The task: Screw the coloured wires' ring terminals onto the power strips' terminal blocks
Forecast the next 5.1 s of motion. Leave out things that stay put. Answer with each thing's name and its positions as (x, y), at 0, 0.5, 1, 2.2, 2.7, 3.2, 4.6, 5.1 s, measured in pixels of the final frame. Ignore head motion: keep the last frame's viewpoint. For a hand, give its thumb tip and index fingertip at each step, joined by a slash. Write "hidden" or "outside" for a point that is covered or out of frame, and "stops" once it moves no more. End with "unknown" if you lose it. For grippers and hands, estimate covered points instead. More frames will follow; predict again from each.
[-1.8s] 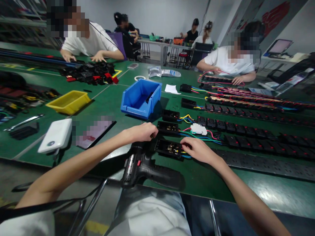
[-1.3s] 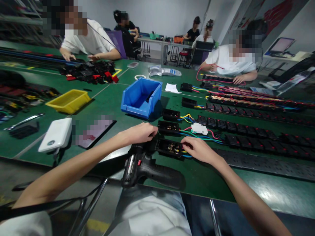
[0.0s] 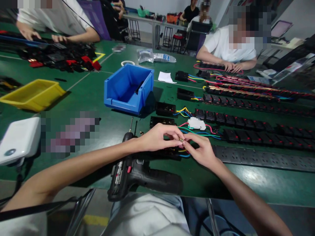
black cordless drill: (138, 174) (138, 174) (138, 174) (138, 174) (138, 174) (138, 174) (138, 174) (134, 188)
small brass screw: (181, 140) (181, 139) (180, 140) (180, 140) (180, 141) (179, 139) (177, 136) (170, 128)
left hand: (181, 145)/(184, 141) (181, 145)/(184, 137) (179, 144)/(181, 141) (178, 143)/(180, 141) (178, 144)/(181, 141) (178, 142)/(179, 140) (176, 141)/(178, 137) (171, 132)/(172, 127)
right hand: (183, 143)/(181, 141) (183, 143)/(181, 141) (182, 144)/(181, 142) (181, 143)/(181, 139) (182, 144)/(180, 141) (182, 142)/(181, 141) (135, 195)/(139, 166) (138, 202)/(138, 172)

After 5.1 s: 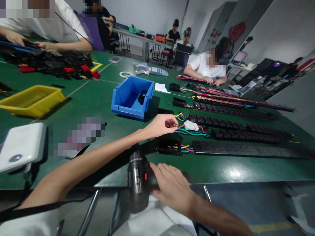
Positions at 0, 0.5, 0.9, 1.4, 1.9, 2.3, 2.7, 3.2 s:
black cordless drill: (149, 180) (240, 187) (219, 161) (214, 160) (213, 162) stops
small brass screw: (177, 127) (174, 122) (169, 132) stops
left hand: (178, 130)/(178, 126) (175, 126)/(174, 123) (170, 135)/(171, 132) (166, 138)/(169, 133) (167, 137)/(169, 132) stops
right hand: (154, 189)/(151, 165) (234, 197)/(214, 183) (221, 163)/(209, 161) (217, 167)/(208, 168) (215, 168)/(207, 178) (216, 167)/(207, 177) (213, 164)/(203, 173) (214, 164)/(204, 174)

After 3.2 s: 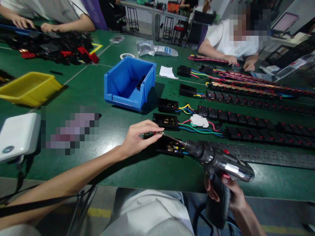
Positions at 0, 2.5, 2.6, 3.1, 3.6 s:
black cordless drill: (220, 174) hidden hidden (270, 162) (263, 159)
left hand: (161, 137)/(164, 130) (170, 158)/(175, 155) (170, 158)/(174, 153) stops

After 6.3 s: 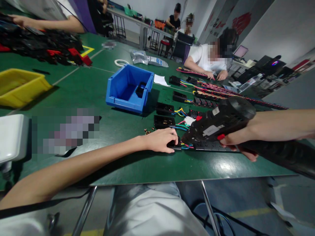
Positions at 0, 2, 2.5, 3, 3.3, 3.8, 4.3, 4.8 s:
black cordless drill: (234, 130) (209, 186) (173, 185) (156, 174) (151, 169) (147, 166) (152, 164) (152, 164)
left hand: (174, 152)/(176, 145) (171, 152)/(178, 135) (167, 147)/(172, 136) (167, 147)/(171, 136) (166, 147)/(171, 136) (155, 123)/(153, 123) (154, 132)/(153, 131) (157, 126)/(155, 126)
right hand: (223, 141)/(238, 148) (212, 201)/(211, 192) (174, 185)/(166, 172) (163, 170)/(153, 157) (157, 169)/(149, 156) (156, 171)/(148, 158) (190, 131)/(188, 130) (186, 135)/(183, 135)

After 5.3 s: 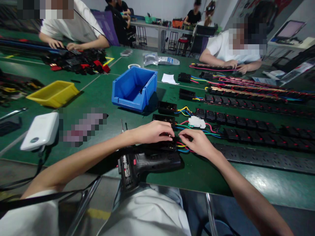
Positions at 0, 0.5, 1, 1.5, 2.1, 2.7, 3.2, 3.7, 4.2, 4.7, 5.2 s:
right hand: (182, 138)/(180, 138) (180, 145)/(179, 145) (180, 146)/(179, 146) (180, 146)/(179, 147) (178, 143)/(179, 142) (178, 141)/(180, 141) (178, 140)/(180, 140) (181, 147)/(179, 148) (183, 146)/(182, 147) stops

